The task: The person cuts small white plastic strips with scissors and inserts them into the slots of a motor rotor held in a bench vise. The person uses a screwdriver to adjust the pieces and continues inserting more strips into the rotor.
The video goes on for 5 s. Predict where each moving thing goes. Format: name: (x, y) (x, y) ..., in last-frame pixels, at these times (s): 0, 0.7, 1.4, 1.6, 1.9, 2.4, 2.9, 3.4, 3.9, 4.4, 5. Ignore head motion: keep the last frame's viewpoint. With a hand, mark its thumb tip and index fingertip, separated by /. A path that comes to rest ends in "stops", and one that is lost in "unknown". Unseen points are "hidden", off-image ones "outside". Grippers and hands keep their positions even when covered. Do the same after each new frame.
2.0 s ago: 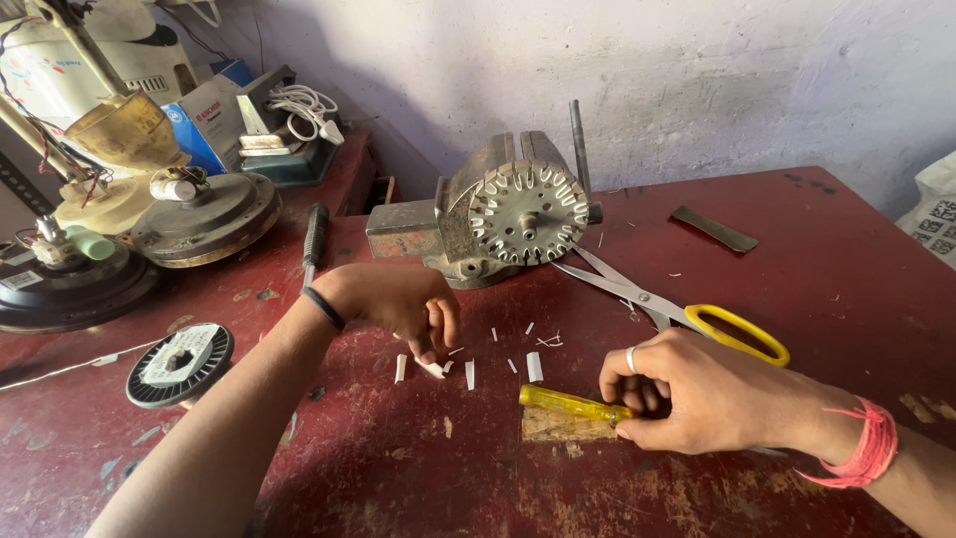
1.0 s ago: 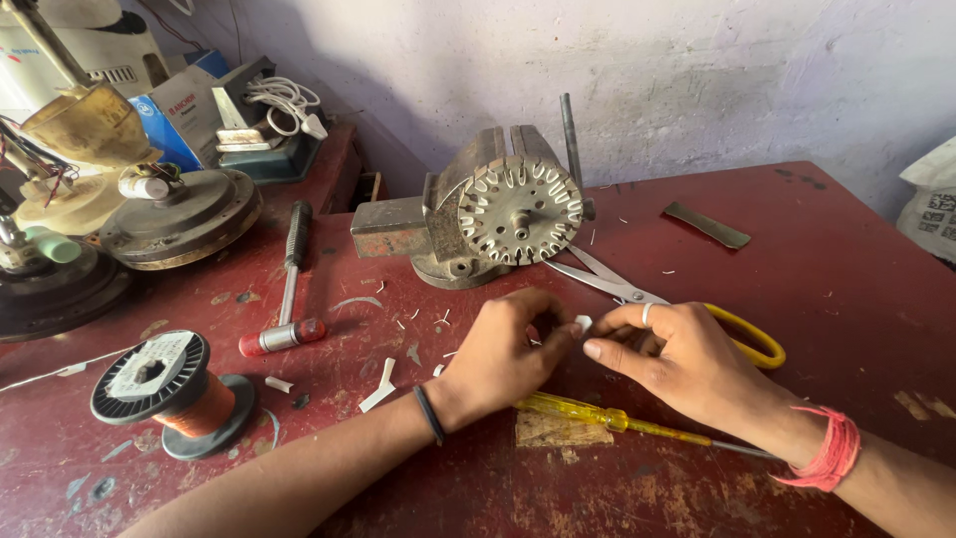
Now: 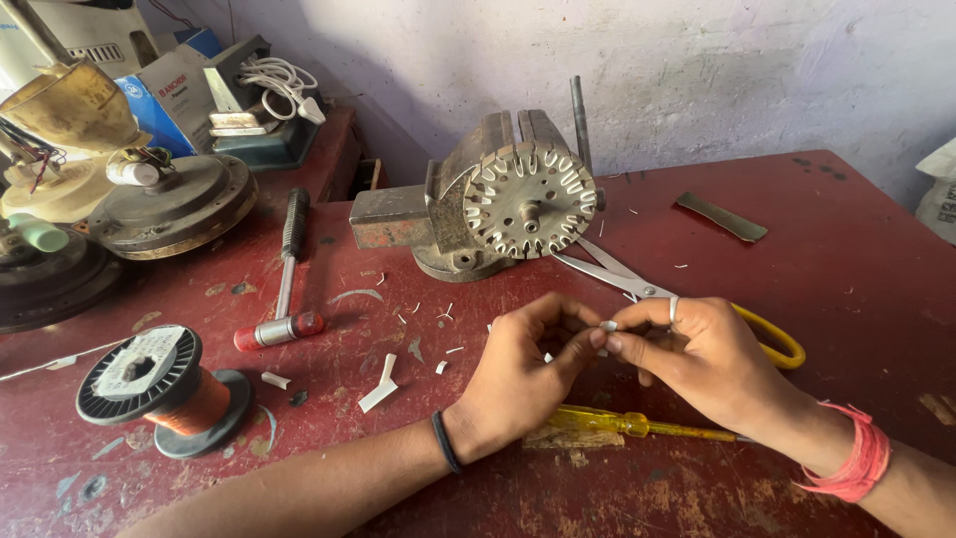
yellow-handled scissors: (651, 291) (651, 291) (651, 291) (651, 291) (651, 291) (651, 301) (668, 310) (717, 350) (784, 369) (742, 355) (666, 338)
small white plastic strip: (606, 330) (616, 352) (616, 333) (611, 327) (587, 311) (572, 304) (574, 301) (581, 325) (587, 348) stops
left hand: (601, 339)/(599, 330) (603, 343)/(602, 337) (603, 326)/(613, 341) (595, 318)/(605, 335) (576, 304)/(579, 314) (570, 308)/(576, 307) (571, 308)/(577, 307) (596, 366)/(597, 358) (525, 227)/(472, 141) (545, 199)/(523, 78) (546, 206)/(528, 166)
right hand: (614, 348)/(603, 341) (627, 349)/(612, 356) (632, 335)/(615, 336) (626, 332)/(608, 341) (691, 343)/(685, 322) (711, 357)/(714, 282) (732, 383)/(711, 294) (839, 400)/(742, 339) (832, 404)/(744, 335) (791, 387)/(736, 316) (551, 83)/(573, 97)

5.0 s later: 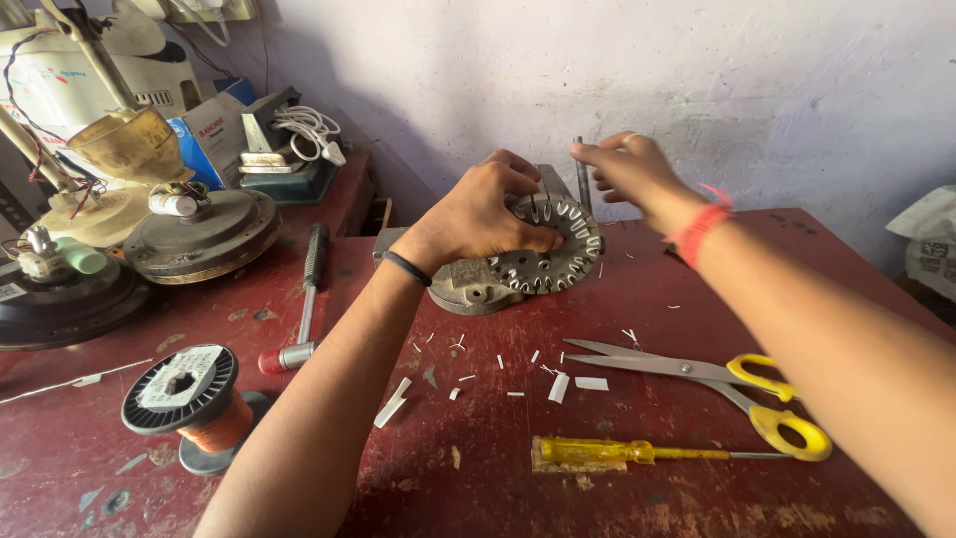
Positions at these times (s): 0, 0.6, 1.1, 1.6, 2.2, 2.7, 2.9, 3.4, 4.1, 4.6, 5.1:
metal vise handle rod: (583, 182) (577, 186) (580, 153) (588, 143) (609, 194) (624, 272) (616, 322) (613, 308) stops
left hand: (556, 249)/(539, 214) (552, 247)/(544, 208) (555, 246)/(542, 214) (554, 248)/(542, 221) (550, 250)/(541, 215) (544, 245)/(530, 218) (544, 244)/(530, 214) (542, 252)/(534, 213) (529, 264)/(539, 200) (539, 243)/(528, 144) (528, 245)/(517, 152)
right hand: (561, 146)/(578, 158) (550, 128)/(559, 153) (528, 136)/(556, 154) (536, 117)/(564, 140) (584, 140)/(602, 186) (629, 299)/(596, 270) (629, 352)/(584, 319) (561, 260)/(543, 169) (569, 251)/(578, 174) (561, 261)/(554, 183) (561, 248)/(583, 181)

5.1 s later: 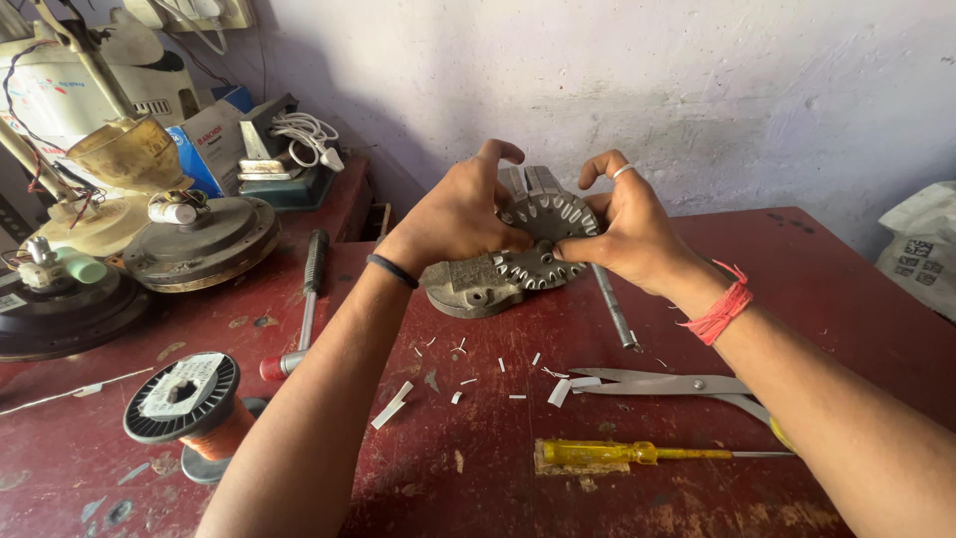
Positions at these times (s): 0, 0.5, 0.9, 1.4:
right hand: (561, 250)/(581, 183) (558, 258)/(583, 185) (561, 268)/(585, 210) (556, 257)/(596, 202)

